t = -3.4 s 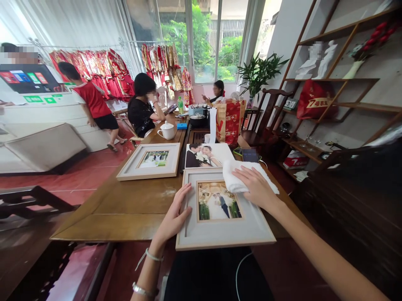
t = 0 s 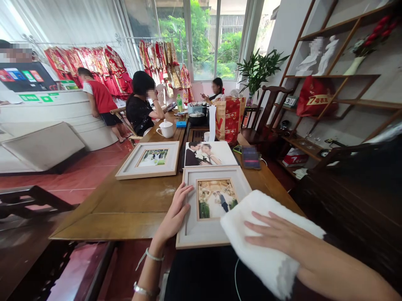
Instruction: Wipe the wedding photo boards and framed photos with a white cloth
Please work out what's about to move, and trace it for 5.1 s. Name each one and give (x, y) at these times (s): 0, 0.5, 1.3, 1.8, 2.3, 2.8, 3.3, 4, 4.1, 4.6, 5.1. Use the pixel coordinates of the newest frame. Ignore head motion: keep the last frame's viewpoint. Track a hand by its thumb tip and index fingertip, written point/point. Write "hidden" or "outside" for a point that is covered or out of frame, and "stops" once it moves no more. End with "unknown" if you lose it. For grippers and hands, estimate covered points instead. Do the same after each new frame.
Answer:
white folded cloth: (269, 238) (238, 168) (252, 189) (221, 235) (218, 177) (232, 173) (225, 184) (260, 194) (251, 179) (229, 228) (245, 173)
right hand: (302, 258)/(246, 238) (237, 181)/(222, 166) (255, 209)/(234, 186) (249, 270)/(198, 243) (222, 189)/(200, 178) (238, 189)/(216, 176) (227, 203)/(205, 184) (268, 216)/(235, 197) (258, 197)/(233, 180) (246, 256)/(203, 229) (242, 185)/(228, 170)

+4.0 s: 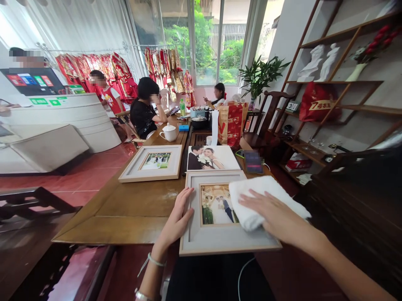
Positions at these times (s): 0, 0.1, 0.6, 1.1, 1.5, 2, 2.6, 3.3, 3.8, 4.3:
white folded cloth: (264, 201) (255, 185) (232, 235) (249, 178) (247, 230) (244, 174) (263, 208) (265, 236) (245, 193) (263, 222)
right hand: (273, 223)/(238, 203) (262, 203)/(236, 185) (251, 266)/(206, 236) (246, 190)/(231, 175) (269, 254)/(225, 226) (249, 191)/(227, 174) (282, 227)/(243, 211) (294, 257)/(243, 236) (251, 215)/(225, 192) (287, 243)/(243, 224)

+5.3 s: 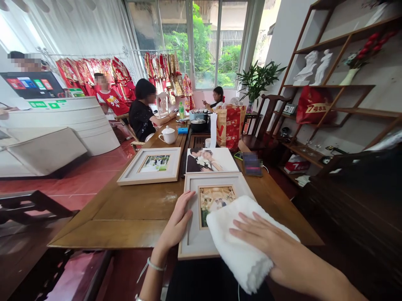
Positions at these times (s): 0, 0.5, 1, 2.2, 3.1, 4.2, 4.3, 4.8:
white folded cloth: (247, 238) (247, 181) (254, 238) (280, 240) (244, 204) (250, 237) (260, 206) (203, 176)
right hand: (270, 261)/(230, 235) (253, 193)/(237, 176) (285, 262)/(238, 240) (314, 259)/(264, 240) (264, 225)/(227, 206) (272, 251)/(229, 243) (267, 218)/(236, 207) (210, 188)/(188, 182)

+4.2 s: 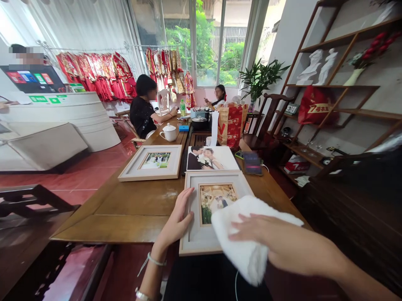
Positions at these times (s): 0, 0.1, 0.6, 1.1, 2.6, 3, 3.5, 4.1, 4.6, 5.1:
white folded cloth: (250, 234) (261, 204) (204, 174) (219, 238) (257, 222) (243, 174) (269, 245) (245, 179) (269, 245) (238, 176)
left hand: (192, 210)/(196, 190) (191, 212)/(196, 190) (193, 208)/(196, 190) (188, 200)/(193, 188) (192, 208)/(196, 188) stops
right hand: (272, 247)/(230, 240) (267, 216)/(237, 205) (211, 185)/(189, 180) (217, 262)/(190, 237) (267, 240)/(243, 220) (244, 186)/(230, 171) (304, 274)/(252, 255) (245, 193)/(227, 176) (300, 272)/(255, 248) (241, 190)/(223, 175)

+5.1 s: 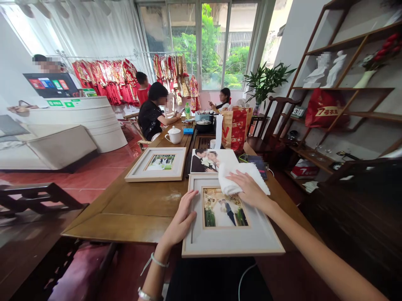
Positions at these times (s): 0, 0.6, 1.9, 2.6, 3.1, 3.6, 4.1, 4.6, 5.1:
white folded cloth: (242, 179) (248, 252) (266, 249) (220, 235) (256, 212) (209, 177) (228, 196) (250, 252) (251, 187)
left hand: (193, 211)/(198, 192) (194, 210)/(199, 192) (195, 209)/(199, 193) (189, 202)/(196, 191) (194, 210)/(201, 195) (196, 210)/(204, 202) (196, 206)/(202, 196) (197, 211)/(201, 194) (194, 213)/(202, 195)
right hand: (244, 193)/(226, 178) (271, 281)/(232, 258) (302, 270)/(252, 253) (233, 271)/(193, 245) (267, 233)/(232, 217) (216, 191)/(192, 180) (225, 212)/(206, 200) (279, 297)/(219, 266) (253, 201)/(237, 183)

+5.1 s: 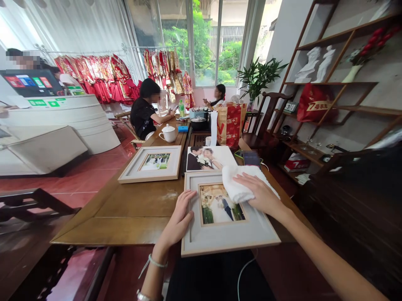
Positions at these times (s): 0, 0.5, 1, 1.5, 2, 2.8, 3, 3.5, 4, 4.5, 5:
white folded cloth: (247, 183) (238, 226) (230, 186) (223, 230) (247, 179) (268, 214) (256, 180) (241, 222) (243, 217) (237, 181) (254, 218)
left hand: (191, 212)/(199, 193) (192, 209)/(196, 191) (191, 208)/(196, 191) (190, 204)/(192, 187) (193, 212)/(201, 194) (191, 206)/(203, 196) (191, 207)/(204, 197) (191, 211)/(201, 193) (190, 216)/(204, 198) (195, 207)/(202, 194) (192, 210)/(201, 191)
right hand: (249, 197)/(233, 180) (259, 249)/(217, 231) (241, 197)/(222, 185) (247, 249)/(201, 240) (252, 193)/(233, 176) (289, 237)/(245, 219) (261, 195)/(239, 178) (262, 243)/(223, 229) (257, 237)/(227, 222) (243, 198)/(221, 184) (284, 237)/(240, 222)

